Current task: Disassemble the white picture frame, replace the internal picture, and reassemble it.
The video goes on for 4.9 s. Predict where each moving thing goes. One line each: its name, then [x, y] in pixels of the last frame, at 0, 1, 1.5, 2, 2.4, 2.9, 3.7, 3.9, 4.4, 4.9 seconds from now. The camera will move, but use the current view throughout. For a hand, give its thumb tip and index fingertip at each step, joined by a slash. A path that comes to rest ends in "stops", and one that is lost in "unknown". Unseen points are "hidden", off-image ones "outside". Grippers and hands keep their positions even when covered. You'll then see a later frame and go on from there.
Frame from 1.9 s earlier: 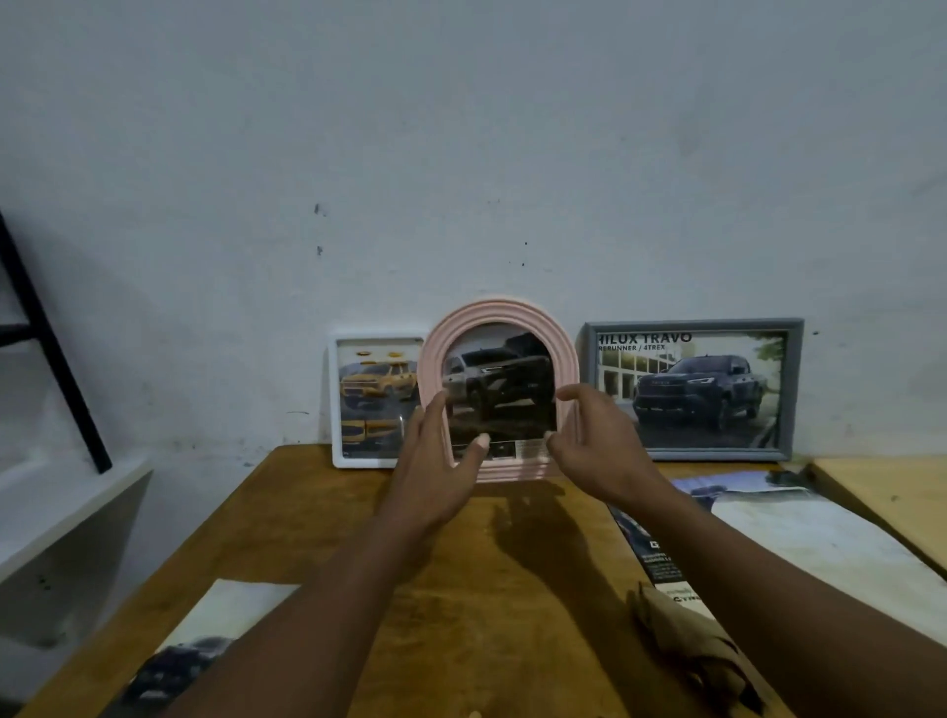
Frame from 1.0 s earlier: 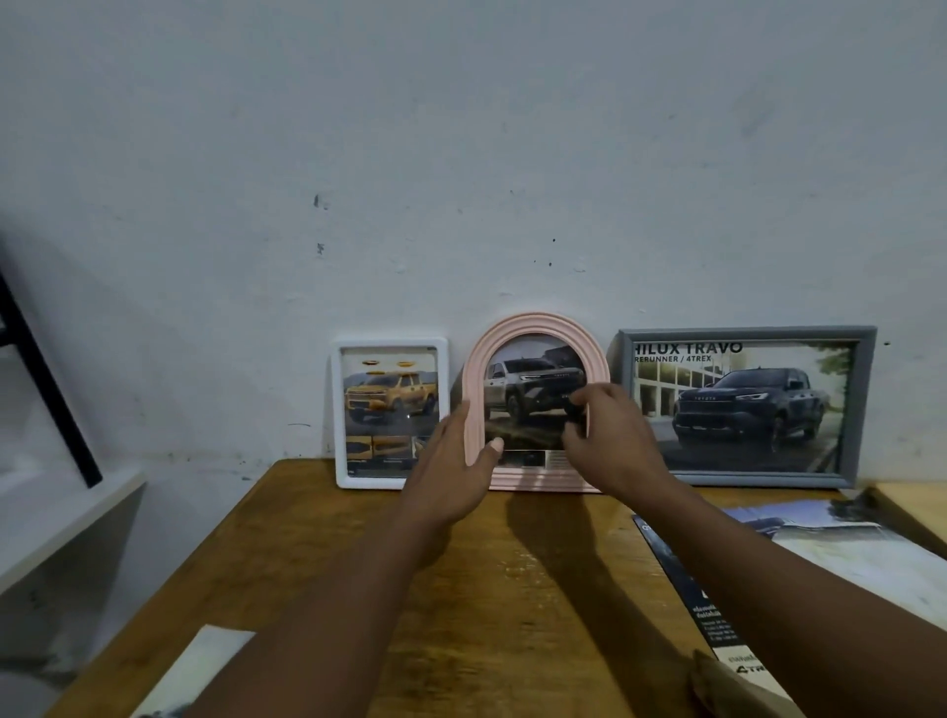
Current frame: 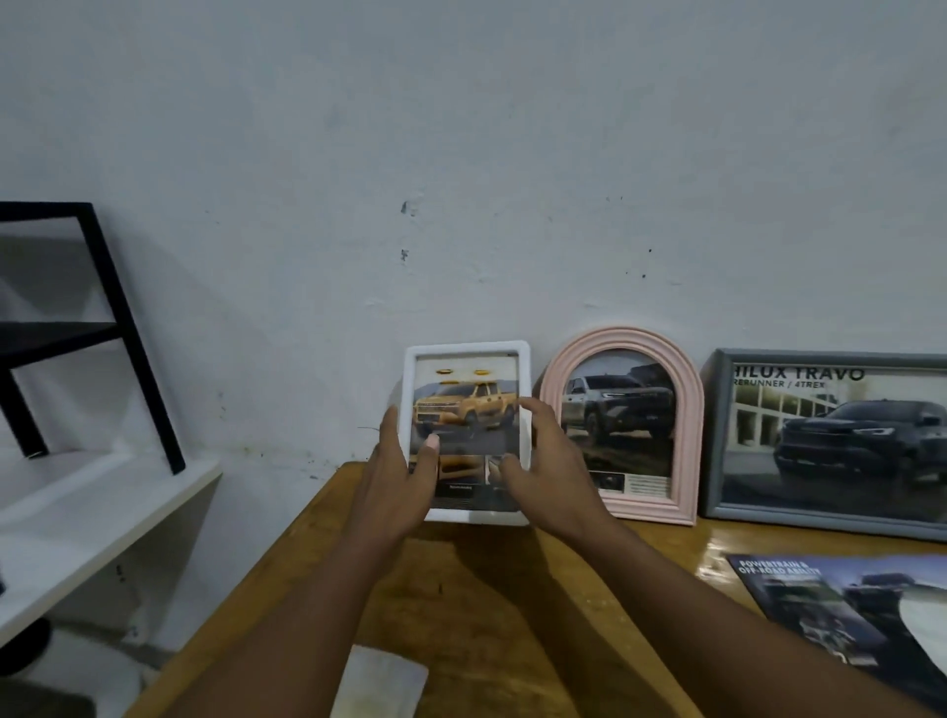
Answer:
white picture frame: [465, 432] [726, 694] outside outside [660, 716] outside [648, 711] stops
brown backing board with stand: hidden outside outside outside outside [662, 701] [638, 667] [651, 652] [854, 573] [881, 704]
car brochure picture headed SAFETY: [465, 432] hidden hidden hidden hidden hidden hidden hidden [627, 669] [627, 669]
left hand: [435, 442]/[400, 408] [659, 457]/[655, 461] [614, 601]/[601, 608] [623, 621]/[577, 558] [604, 609]/[550, 554] [603, 584]/[556, 520] [554, 555]/[529, 496] [562, 537]/[537, 484] [781, 551]/[720, 451] [775, 651]/[738, 559]
right hand: [502, 456]/[514, 397] [696, 557]/[702, 507] [708, 677]/[722, 619] [674, 628]/[690, 580] [643, 579]/[681, 550] [644, 530]/[677, 530] [657, 611]/[671, 556] [671, 587]/[684, 527] [866, 538]/[875, 488] [863, 650]/[861, 607]

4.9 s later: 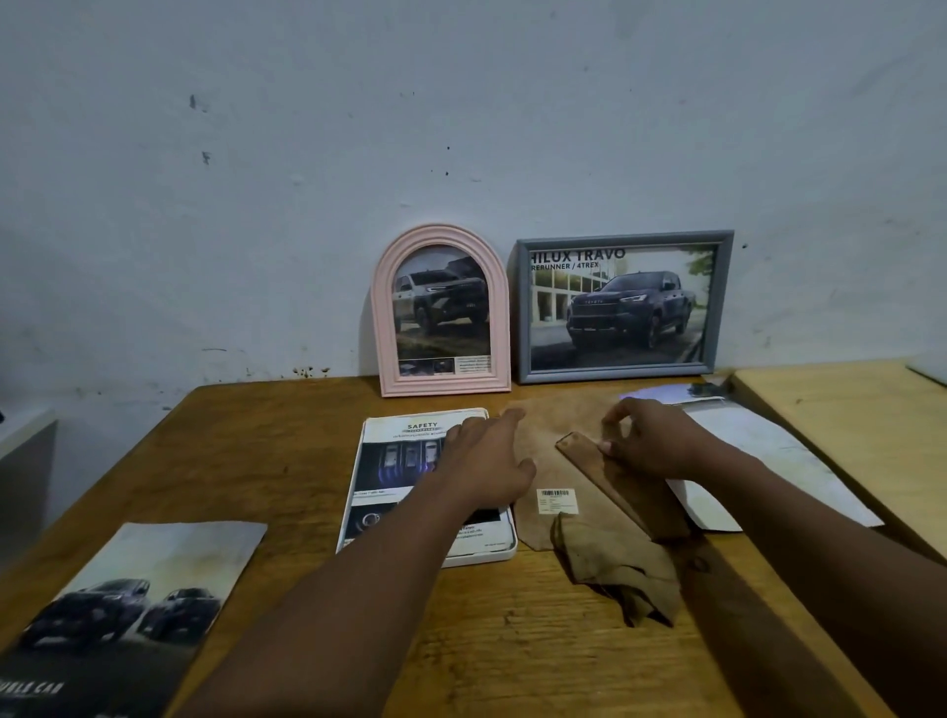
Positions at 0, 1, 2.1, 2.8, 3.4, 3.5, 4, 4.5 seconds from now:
car brochure picture headed SAFETY: [420, 478] [420, 478] [420, 478] [420, 478] [427, 488] [425, 488] [438, 416] [671, 451]
car brochure picture headed DOUBLE CAB: [118, 625] [152, 642] [183, 605] stops
clear plastic sheet: hidden hidden hidden hidden hidden hidden [423, 537] [463, 442]
left hand: [536, 456]/[522, 402] [145, 577]/[129, 540] [391, 501]/[384, 454] [397, 500]/[384, 455] [399, 501]/[384, 454] [399, 502]/[382, 452] [411, 440]/[376, 370] [596, 435]/[601, 419]
right hand: [597, 446]/[605, 421] [193, 574]/[208, 523] [431, 476]/[460, 426] [418, 465]/[456, 407] [418, 462]/[444, 393] [428, 448]/[433, 387] [506, 296]/[508, 272] [730, 361]/[728, 348]

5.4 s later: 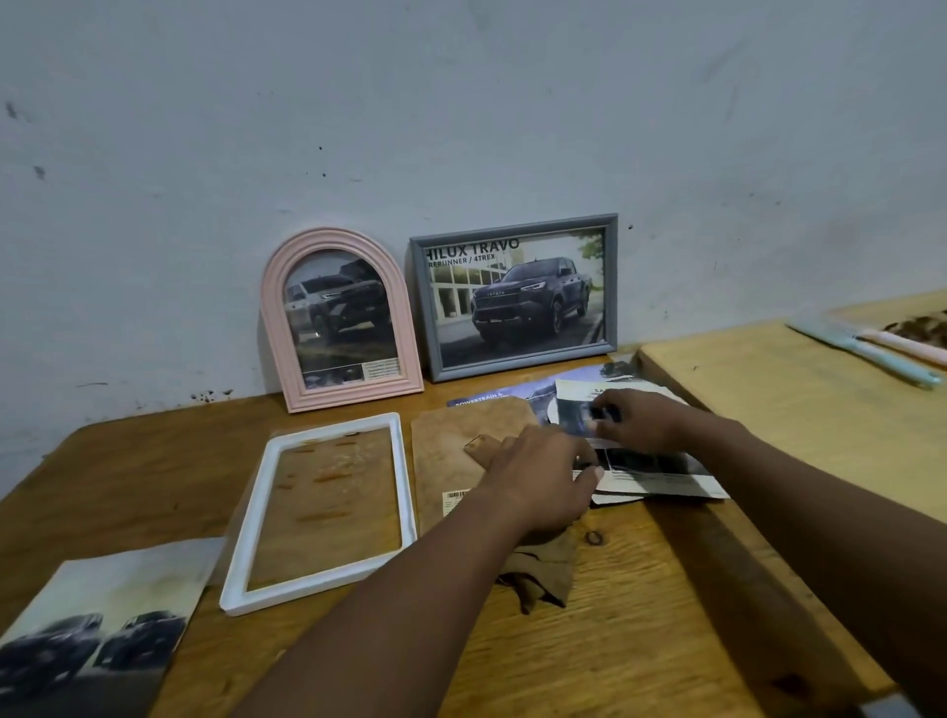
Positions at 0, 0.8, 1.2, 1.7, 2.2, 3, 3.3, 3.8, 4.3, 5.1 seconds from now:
car brochure picture headed DOUBLE CAB: [89, 651] [89, 651] [89, 651] [89, 651] [89, 651] [89, 651] [89, 651] [89, 651] [89, 651] [67, 695]
left hand: [600, 466]/[594, 462] [286, 466]/[283, 441] [270, 484]/[272, 466] [271, 497]/[255, 460] [253, 488]/[241, 451] [225, 476]/[200, 442] [262, 500]/[248, 463] [276, 501]/[273, 472] [282, 495]/[273, 468] [49, 615]/[34, 579]
right hand: [587, 426]/[592, 413] [360, 477]/[375, 427] [375, 463]/[375, 431] [356, 481]/[363, 440] [360, 465]/[367, 427] [362, 445]/[372, 428] [386, 451]/[377, 442] [366, 471]/[375, 460] [361, 468]/[368, 454] [103, 634]/[147, 523]

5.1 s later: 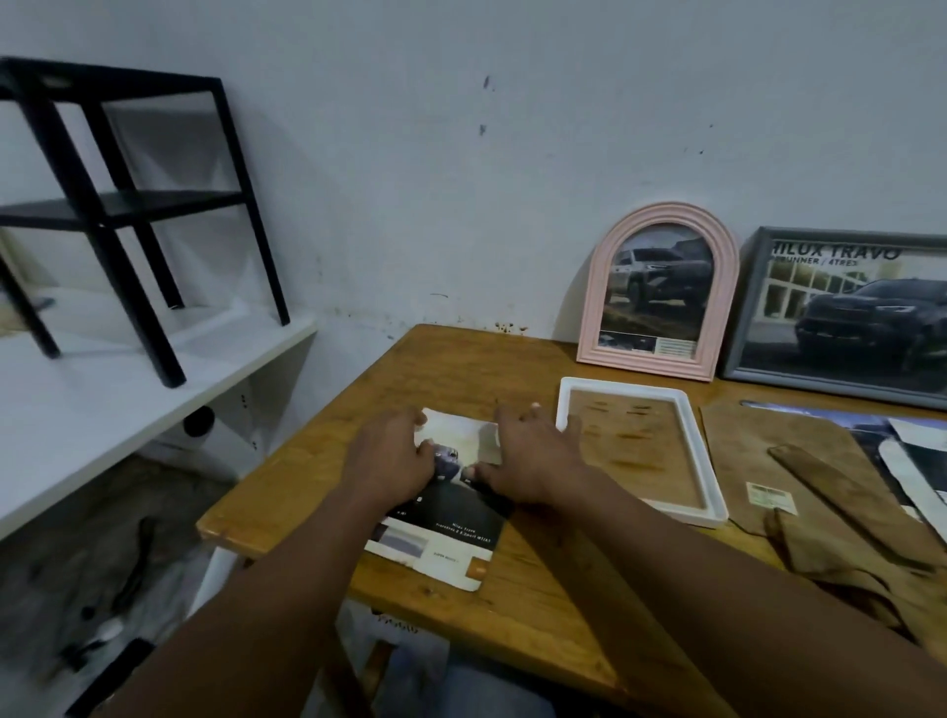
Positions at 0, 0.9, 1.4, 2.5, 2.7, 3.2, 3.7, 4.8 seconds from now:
brown backing board with stand: [806, 489] [806, 489] [806, 489] [764, 427] [668, 432] [617, 442] [625, 440] [618, 444]
car brochure picture headed DOUBLE CAB: [444, 496] [652, 425] [650, 427] [696, 406] [696, 406] hidden hidden hidden
left hand: [431, 440]/[422, 413] [581, 418]/[577, 395] [576, 428]/[572, 412] [579, 423]/[587, 406] [567, 427]/[580, 391] [559, 421]/[563, 383] [566, 416]/[569, 389] [596, 403]/[588, 381]
right hand: [469, 468]/[496, 405] [652, 412]/[655, 370] [641, 430]/[619, 418] [761, 405]/[767, 403] [665, 401]/[676, 398] [608, 428]/[622, 400] [632, 402]/[644, 391] [642, 397]/[654, 400]

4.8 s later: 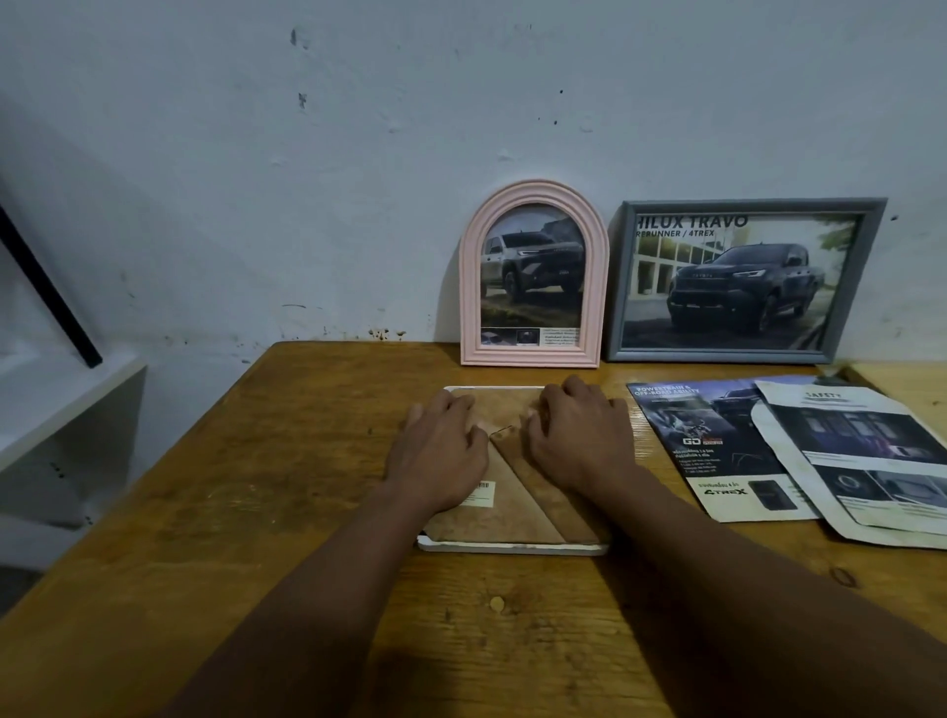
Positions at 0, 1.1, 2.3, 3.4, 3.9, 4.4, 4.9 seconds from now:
white picture frame: [512, 469] [512, 469] [535, 454] [554, 425] [499, 466] stops
brown backing board with stand: [512, 466] [512, 466] [535, 451] [541, 434] hidden hidden hidden
brown cloth: [723, 562] [723, 562] [723, 562] [723, 562] [723, 562] [723, 562] [690, 547]
left hand: [481, 420]/[473, 392] [491, 429]/[474, 428] [517, 421]/[483, 411] [497, 271]/[506, 322] [439, 432]/[429, 423] [441, 431]/[437, 422] [485, 432]/[466, 403]
right hand: [529, 406]/[543, 404] [518, 435]/[536, 430] [559, 462]/[575, 406] [500, 288]/[499, 302] [517, 455]/[521, 430] [541, 445]/[542, 416] [586, 458]/[576, 434]

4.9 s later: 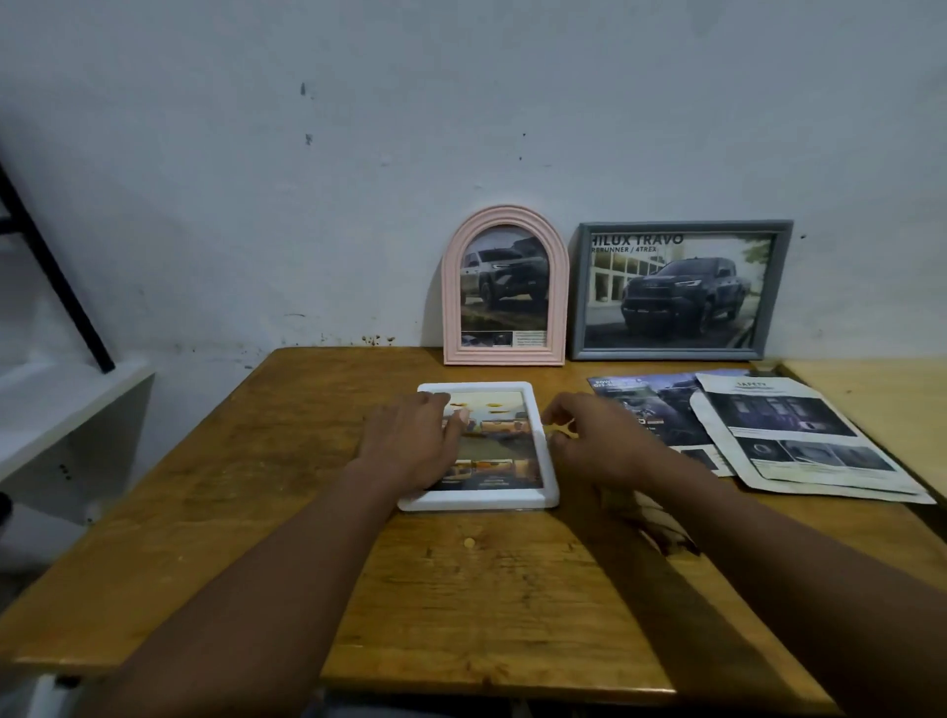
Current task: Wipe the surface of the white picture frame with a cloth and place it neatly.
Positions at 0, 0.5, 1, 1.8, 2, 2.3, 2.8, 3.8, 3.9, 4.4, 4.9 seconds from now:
brown cloth: [629, 496] [631, 502] [473, 386] [489, 403] [492, 417] [499, 414] [510, 408] [497, 437] [471, 443] [503, 472] [557, 388]
left hand: [463, 411]/[448, 390] [475, 444]/[459, 413] [431, 405]/[425, 384] [438, 403]/[417, 374] [441, 401]/[419, 378] [415, 384]/[401, 372] [430, 401]/[415, 388] [431, 399]/[419, 387] [430, 399]/[420, 390] [433, 401]/[419, 390] [456, 396]/[435, 379]
right hand: [546, 429]/[539, 411] [621, 491]/[599, 463] [472, 386]/[464, 370] [493, 413]/[492, 400] [491, 417]/[503, 399] [433, 425]/[428, 420] [517, 438]/[503, 410] [477, 479]/[483, 454] [448, 495]/[449, 464] [553, 498]/[501, 482] [576, 377]/[550, 373]

